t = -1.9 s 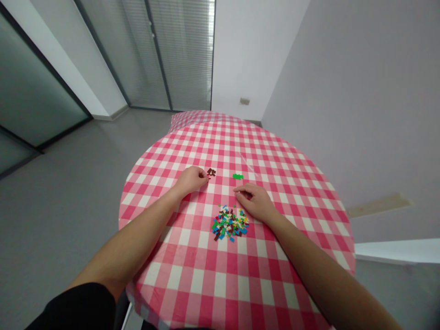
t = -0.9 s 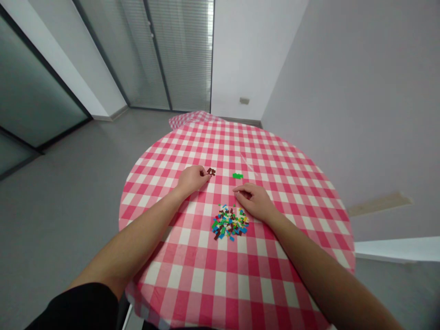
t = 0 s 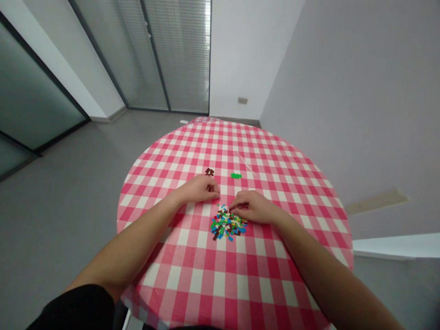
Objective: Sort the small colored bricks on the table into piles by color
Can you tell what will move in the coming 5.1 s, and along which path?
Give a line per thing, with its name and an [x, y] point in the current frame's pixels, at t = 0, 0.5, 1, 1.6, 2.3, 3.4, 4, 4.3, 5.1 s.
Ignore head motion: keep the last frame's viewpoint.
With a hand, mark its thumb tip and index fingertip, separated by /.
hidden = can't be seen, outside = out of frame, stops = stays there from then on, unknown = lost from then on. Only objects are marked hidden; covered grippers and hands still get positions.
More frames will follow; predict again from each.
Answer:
small blue brick: hidden hidden hidden [224, 207] [221, 195] [208, 186] [204, 184] [201, 184] [206, 188]
left hand: [218, 195]/[216, 197] [220, 219]/[214, 214] [216, 217]/[217, 215] [221, 207]/[227, 210] [218, 194]/[218, 198] [208, 185]/[206, 188] [202, 187]/[202, 185] [200, 187]/[200, 185] [205, 189]/[208, 187]
right hand: [235, 211]/[229, 212] [236, 223]/[230, 217] [238, 218]/[232, 218] [236, 202]/[232, 203] stops

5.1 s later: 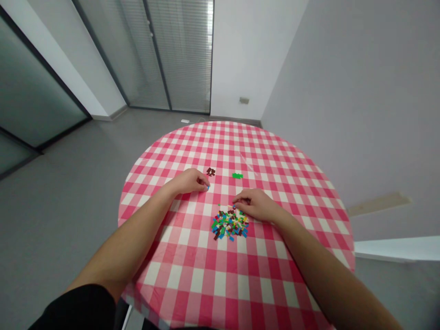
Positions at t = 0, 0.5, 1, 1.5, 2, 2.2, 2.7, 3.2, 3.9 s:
tiny blue brick: hidden hidden [235, 207] [236, 192] [233, 194] [233, 194] [231, 196] [207, 187] [207, 190]
left hand: [206, 189]/[209, 187] [207, 193]/[210, 191] [208, 192]/[211, 189] [225, 190]/[227, 191] [232, 194]/[233, 195] [232, 195]/[233, 197] [227, 197]/[228, 199] [205, 187]/[206, 188] [205, 191]/[206, 191]
right hand: [238, 204]/[233, 205] [236, 207]/[232, 209] [236, 206]/[235, 209] [237, 192]/[236, 196] [233, 194]/[235, 199] [234, 194]/[235, 200] stops

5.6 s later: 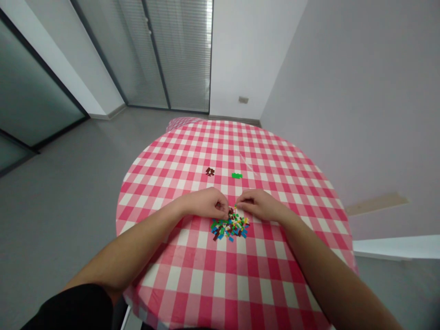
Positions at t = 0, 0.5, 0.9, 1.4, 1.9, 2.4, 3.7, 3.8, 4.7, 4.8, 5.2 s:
small blue brick: [236, 206] [235, 197] [221, 185] [204, 187] [204, 189] [207, 190] hidden hidden hidden hidden hidden
blue rectangular brick: hidden hidden hidden hidden [244, 233] [244, 233] [242, 229] [238, 224] [232, 198] [232, 198] [214, 187]
left hand: [226, 217]/[227, 219] [232, 199]/[235, 199] [219, 185]/[220, 186] [202, 186]/[203, 187] [201, 189]/[204, 188] [203, 189]/[205, 188] [205, 224]/[206, 224] [206, 226]/[210, 226] [230, 200]/[230, 200] [230, 201]/[230, 199] [213, 189]/[213, 188]
right hand: [237, 205]/[237, 210] [234, 197]/[233, 203] [236, 193]/[237, 203] [235, 193]/[234, 199] [235, 194]/[235, 200] [236, 216]/[234, 215] [242, 234]/[240, 233] [238, 226]/[236, 223] [233, 201]/[234, 197] stops

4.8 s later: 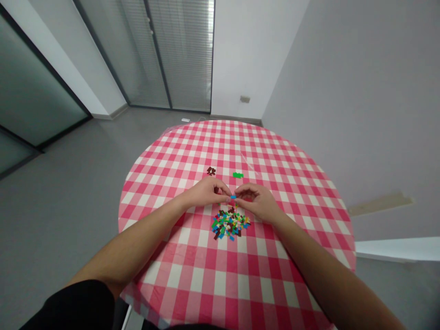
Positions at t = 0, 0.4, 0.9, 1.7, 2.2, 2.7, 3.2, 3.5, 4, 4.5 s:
blue rectangular brick: [233, 197] [215, 186] [203, 191] [205, 190] stops
small blue brick: hidden hidden hidden hidden [246, 225] [241, 220] [235, 195] [231, 197] [217, 187] [202, 189]
left hand: [231, 200]/[231, 199] [214, 188]/[214, 187] [201, 191]/[203, 190] [203, 190]/[200, 190] [198, 190]/[197, 190] [203, 192]/[199, 192] [226, 196]/[229, 195] [228, 198]/[232, 199] [215, 188]/[217, 188] [200, 191]/[202, 190]
right hand: [234, 200]/[234, 195] [233, 200]/[233, 194] [235, 199]/[234, 195] [238, 210]/[238, 210] [251, 229]/[245, 227] [244, 219]/[240, 220] [236, 196]/[235, 202] stops

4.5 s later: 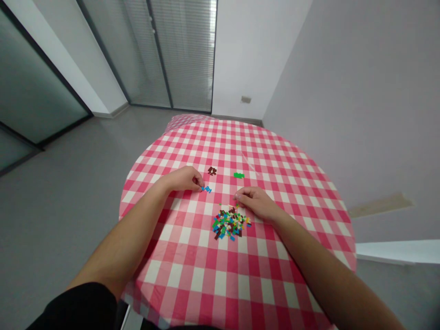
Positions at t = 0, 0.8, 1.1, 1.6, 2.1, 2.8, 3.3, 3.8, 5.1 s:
thin blue brick: [250, 225] [249, 226] [247, 227] [244, 222] [239, 207] [236, 200] [234, 199] [205, 183] [207, 188]
left hand: [201, 190]/[203, 190] [203, 191]/[199, 190] [202, 193]/[197, 190] [206, 191]/[201, 190] [231, 207]/[231, 206] [232, 199]/[232, 202] [230, 200]/[231, 203] [201, 184]/[203, 185] [203, 187]/[207, 187]
right hand: [235, 196]/[236, 202] [254, 226]/[248, 227] [253, 227]/[247, 228] [251, 222]/[247, 225] [242, 211]/[241, 211] [236, 202]/[241, 204] [234, 203]/[241, 206] [237, 201]/[242, 201] [232, 222]/[229, 219]

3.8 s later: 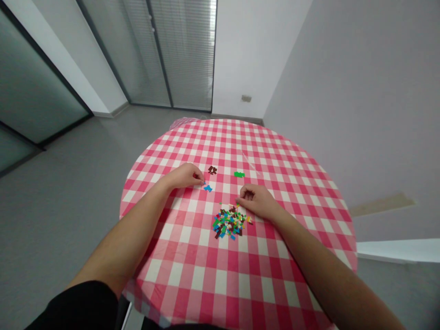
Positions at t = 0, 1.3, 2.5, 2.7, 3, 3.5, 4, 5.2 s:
long green brick: hidden [216, 224] [217, 225] [218, 224] [225, 202] [232, 192] [246, 179] [250, 178]
left hand: [202, 183]/[203, 184] [204, 186]/[207, 186] [210, 201]/[213, 204] [211, 200]/[213, 204] [221, 201]/[224, 203] [226, 195]/[228, 198] [226, 188]/[229, 190] [225, 188]/[225, 193]
right hand: [238, 200]/[243, 200] [232, 220]/[230, 218] [218, 229]/[217, 230] [219, 228]/[219, 230] [227, 205]/[223, 206] [232, 195]/[230, 192] [248, 182]/[245, 180] [252, 180]/[251, 179]

